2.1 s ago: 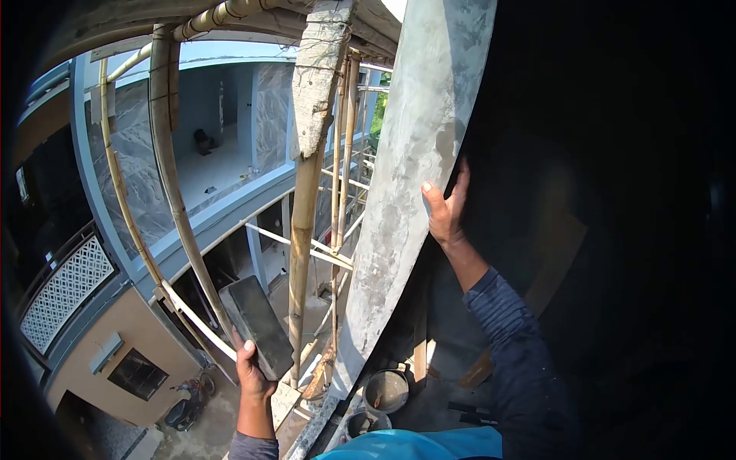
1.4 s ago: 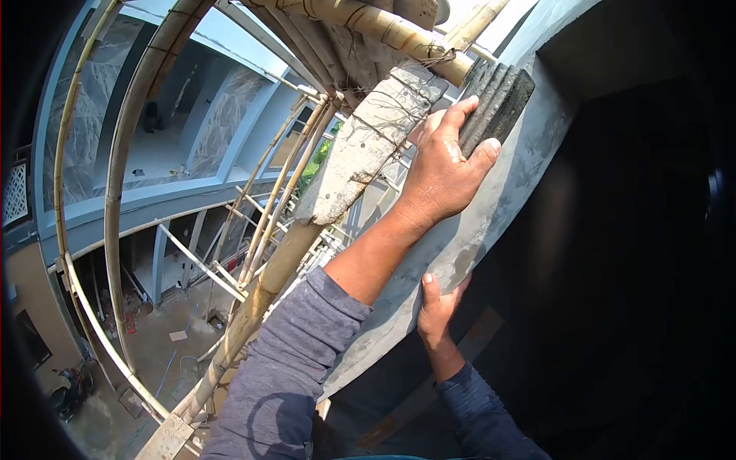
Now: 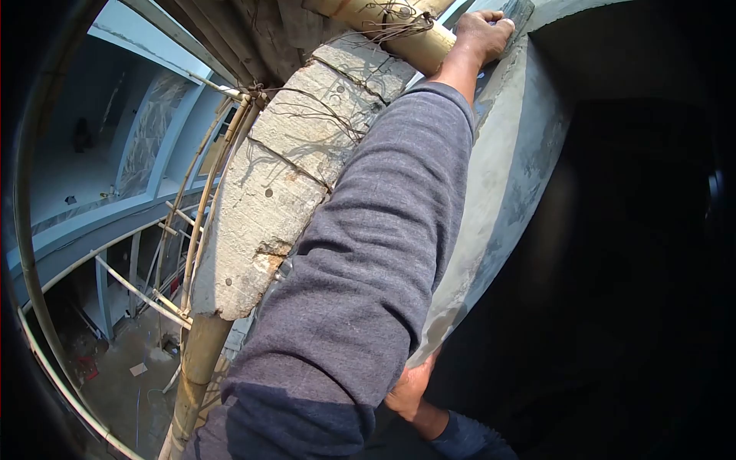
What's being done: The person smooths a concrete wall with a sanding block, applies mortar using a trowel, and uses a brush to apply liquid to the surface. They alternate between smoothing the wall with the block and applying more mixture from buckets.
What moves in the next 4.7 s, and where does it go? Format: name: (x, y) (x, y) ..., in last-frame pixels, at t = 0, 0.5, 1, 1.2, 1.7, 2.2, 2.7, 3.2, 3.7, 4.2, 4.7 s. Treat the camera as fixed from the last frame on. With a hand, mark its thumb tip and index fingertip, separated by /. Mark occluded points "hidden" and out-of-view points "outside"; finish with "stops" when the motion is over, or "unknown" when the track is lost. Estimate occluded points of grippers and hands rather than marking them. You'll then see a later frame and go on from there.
dark rectangular sanding block: (511, 23) (522, 3) (479, 10) (527, 9) outside (497, 4) (504, 8) (483, 20) hidden hidden hidden
left hand: (511, 23)/(497, 13) (528, 9)/outside (491, 17)/(473, 12) (526, 16)/(507, 4) (519, 11)/(501, 2) (506, 11)/(488, 1) (513, 13)/(498, 5) (493, 27)/(475, 21) (464, 54)/(442, 46) (464, 69)/(451, 61) (462, 64)/(449, 58)

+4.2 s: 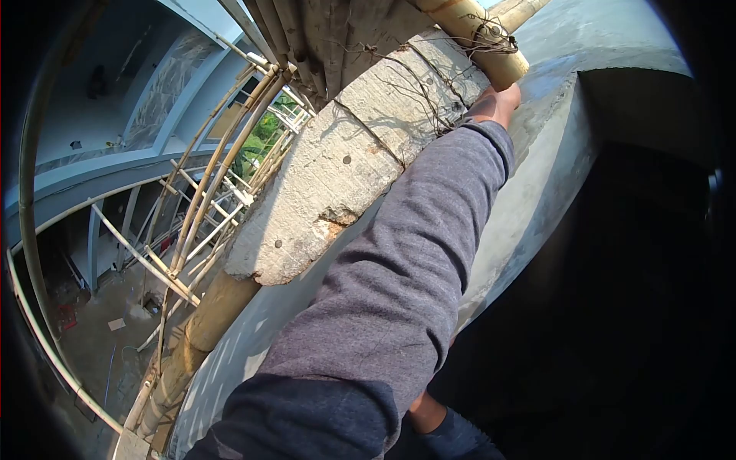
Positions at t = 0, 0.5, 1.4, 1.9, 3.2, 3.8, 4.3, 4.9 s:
dark rectangular sanding block: hidden hidden (546, 33) hidden (534, 72) (530, 74) (479, 99) (553, 87)
left hand: (507, 86)/(496, 76) (510, 82)/(498, 73) (553, 44)/(540, 32) (528, 71)/(518, 59) (529, 80)/(523, 72) (531, 78)/(518, 73) (487, 102)/(477, 94) (555, 86)/(539, 64)
right hand: (409, 339)/(440, 309) (402, 339)/(443, 308) (403, 341)/(444, 307) (393, 342)/(440, 309) (403, 337)/(446, 303) (410, 338)/(445, 304) stops

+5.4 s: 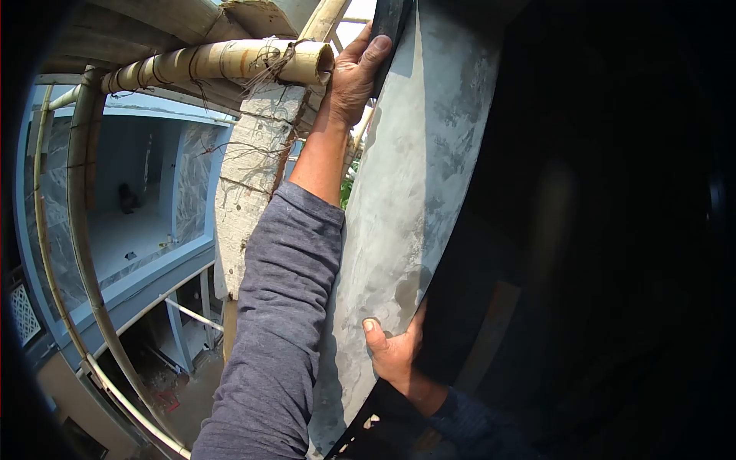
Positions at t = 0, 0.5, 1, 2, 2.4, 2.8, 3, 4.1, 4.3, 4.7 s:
dark rectangular sanding block: (388, 32) (357, 124) (324, 165) outside outside outside outside outside outside outside
left hand: (385, 38)/(386, 22) (362, 128)/(359, 132) (334, 171)/(330, 175) outside (249, 413)/(219, 395) (230, 392)/(208, 382) (238, 396)/(218, 387) outside outside outside
right hand: (366, 321)/(408, 281) (368, 321)/(411, 278) (381, 318)/(426, 281) outside outside outside outside outside outside outside

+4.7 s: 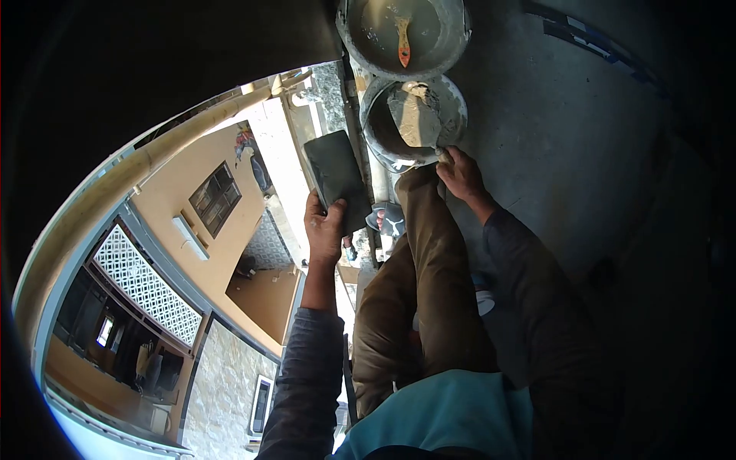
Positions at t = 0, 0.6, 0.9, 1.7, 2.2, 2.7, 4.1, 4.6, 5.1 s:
dark rectangular sanding block: (338, 181) (339, 162) (300, 211) hidden hidden hidden hidden hidden hidden
metal trowel with wooden handle: (421, 124) (422, 140) (432, 127) hidden hidden hidden hidden hidden hidden
left hand: (340, 198)/(333, 186) (334, 183)/(335, 161) (299, 250)/(307, 207) unknown
right hand: (439, 165)/(442, 149) (471, 160)/(467, 142) (441, 144)/(456, 111) unknown

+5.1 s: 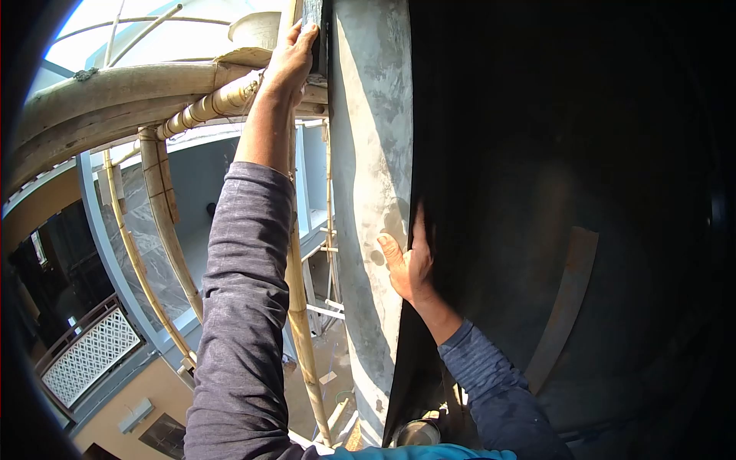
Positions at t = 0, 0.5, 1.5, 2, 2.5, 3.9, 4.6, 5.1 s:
dark rectangular sanding block: (315, 32) (315, 85) (293, 252) (378, 53) (325, 19) (338, 26) (419, 276) (355, 360)
left hand: (315, 23)/(309, 18) (326, 51)/(334, 67) (279, 251)/(291, 238) (307, 284)/(265, 271) (304, 274)/(286, 263) (305, 280)/(284, 263) (305, 275)/(283, 262) (333, 393)/(371, 337)
right hand: (378, 235)/(418, 198) (378, 234)/(419, 197) (344, 292)/(319, 272) (436, 87)/(372, 31) (368, 26)/outside (374, 24)/(322, 11) (438, 319)/(426, 262) (404, 352)/(341, 379)

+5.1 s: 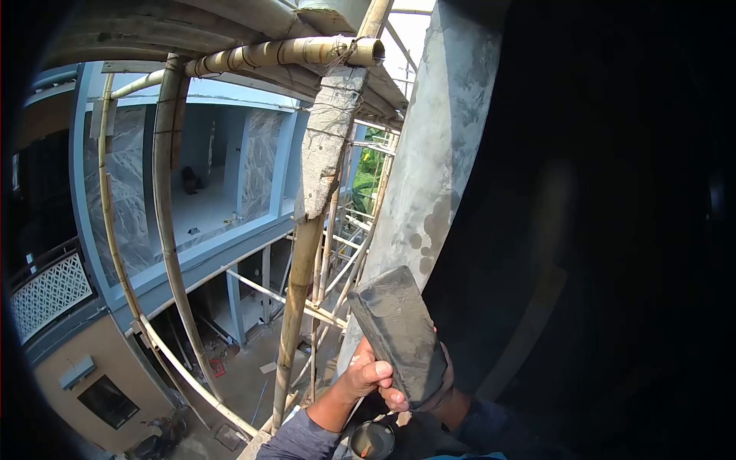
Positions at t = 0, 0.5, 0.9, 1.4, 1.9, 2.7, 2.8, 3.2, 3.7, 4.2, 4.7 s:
dark rectangular sanding block: (399, 333) (394, 67) (403, 32) (412, 23) (414, 15) (416, 4) (415, 6) (406, 18) (419, 3) (387, 113) (374, 165)
left hand: (388, 364)/(409, 314) (402, 73)/(395, 41) (407, 30)/(398, 21) (416, 24)/(409, 5) (420, 36)/(414, 25) (414, 16)/(417, 10) (413, 24)/(416, 21) (408, 32)/(398, 7) (416, 22)/(420, 11) (419, 84)/(412, 91) (381, 158)/(343, 129)
right hand: (440, 329)/(386, 352) (494, 189)/(493, 160) (476, 189)/(475, 164) (476, 192)/(474, 166) (475, 190)/(472, 166) (475, 186)/(471, 165) (474, 186)/(470, 165) (474, 187)/(470, 167) (476, 186)/(473, 166) (474, 185)/(471, 165) (430, 233)/(457, 198)

